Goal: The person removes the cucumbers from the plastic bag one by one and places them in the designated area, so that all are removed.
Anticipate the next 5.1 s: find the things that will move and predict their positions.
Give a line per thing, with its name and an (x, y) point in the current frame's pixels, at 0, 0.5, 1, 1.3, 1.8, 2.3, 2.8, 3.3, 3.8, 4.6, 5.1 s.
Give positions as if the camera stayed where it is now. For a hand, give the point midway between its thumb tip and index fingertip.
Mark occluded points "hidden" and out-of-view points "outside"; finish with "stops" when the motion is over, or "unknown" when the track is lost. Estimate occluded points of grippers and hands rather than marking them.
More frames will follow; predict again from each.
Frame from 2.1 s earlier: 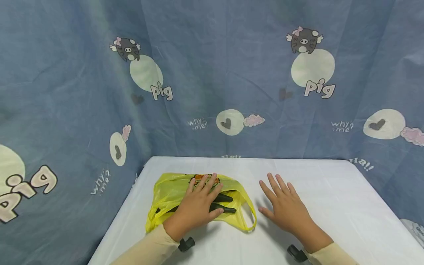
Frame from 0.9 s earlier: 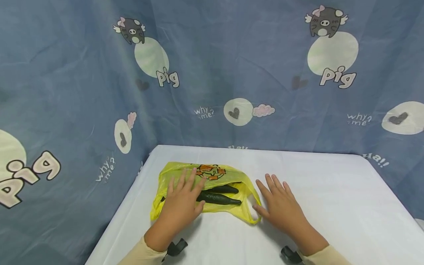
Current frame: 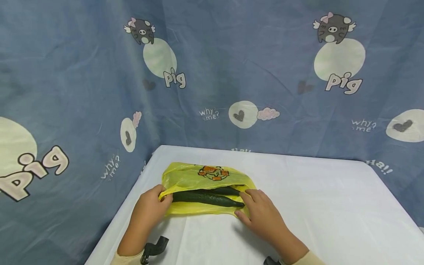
left hand: (163, 194) (161, 185) (165, 187) (167, 189) stops
right hand: (231, 201) (218, 201) (207, 199) (204, 198) (198, 199) (194, 185) (191, 184) (192, 180) (192, 181) (194, 180) (196, 188)

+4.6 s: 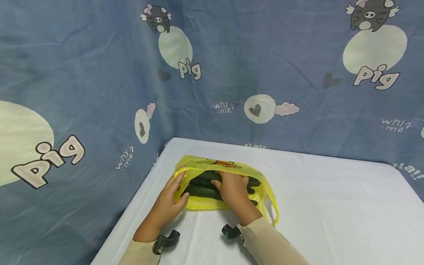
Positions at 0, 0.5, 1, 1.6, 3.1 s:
long dark green cucumber: (222, 178) (221, 183) (224, 187) (230, 191) (206, 199)
right hand: (206, 176) (208, 183) (213, 187) (218, 190) (201, 198)

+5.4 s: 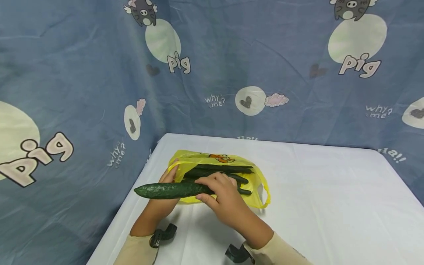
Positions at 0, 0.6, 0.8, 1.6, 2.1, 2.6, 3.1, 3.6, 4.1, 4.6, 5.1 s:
long dark green cucumber: (191, 190) (216, 182) (224, 179) (258, 177) (285, 176) (304, 175) (319, 177) (329, 177) (328, 181) (329, 184) (331, 186)
right hand: (189, 189) (212, 180) (220, 179) (254, 178) (277, 175) (293, 174) (305, 176) (314, 176) (315, 179) (312, 178) (294, 173)

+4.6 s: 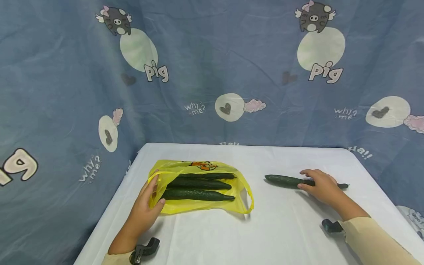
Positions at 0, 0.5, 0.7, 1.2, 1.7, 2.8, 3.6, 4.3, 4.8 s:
right hand: (291, 179) (274, 175) (265, 178) (231, 185) (203, 190) (179, 192) (176, 194) (180, 197) (180, 196)

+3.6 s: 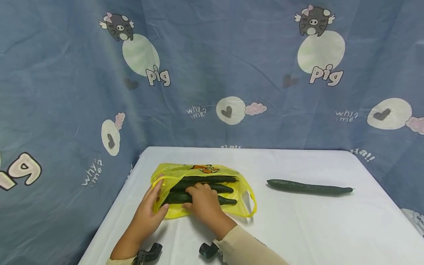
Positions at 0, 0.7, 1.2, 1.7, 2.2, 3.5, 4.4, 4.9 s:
curved dark green cucumber: (197, 198) (198, 199) (198, 200) (201, 198) (204, 199) (192, 199) (221, 184) (257, 183)
right hand: (178, 197) (182, 200) (182, 199) (183, 200) (187, 199) (177, 199) (212, 185) (242, 183)

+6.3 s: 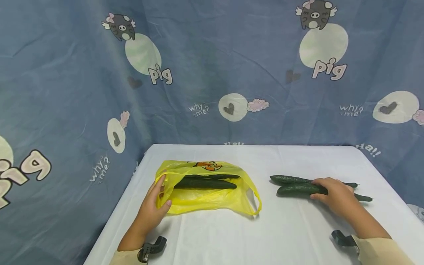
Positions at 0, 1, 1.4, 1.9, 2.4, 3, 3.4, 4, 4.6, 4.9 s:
right hand: (303, 189) (300, 188) (276, 187) (242, 190) (209, 193) (191, 186) (188, 183) (180, 183) stops

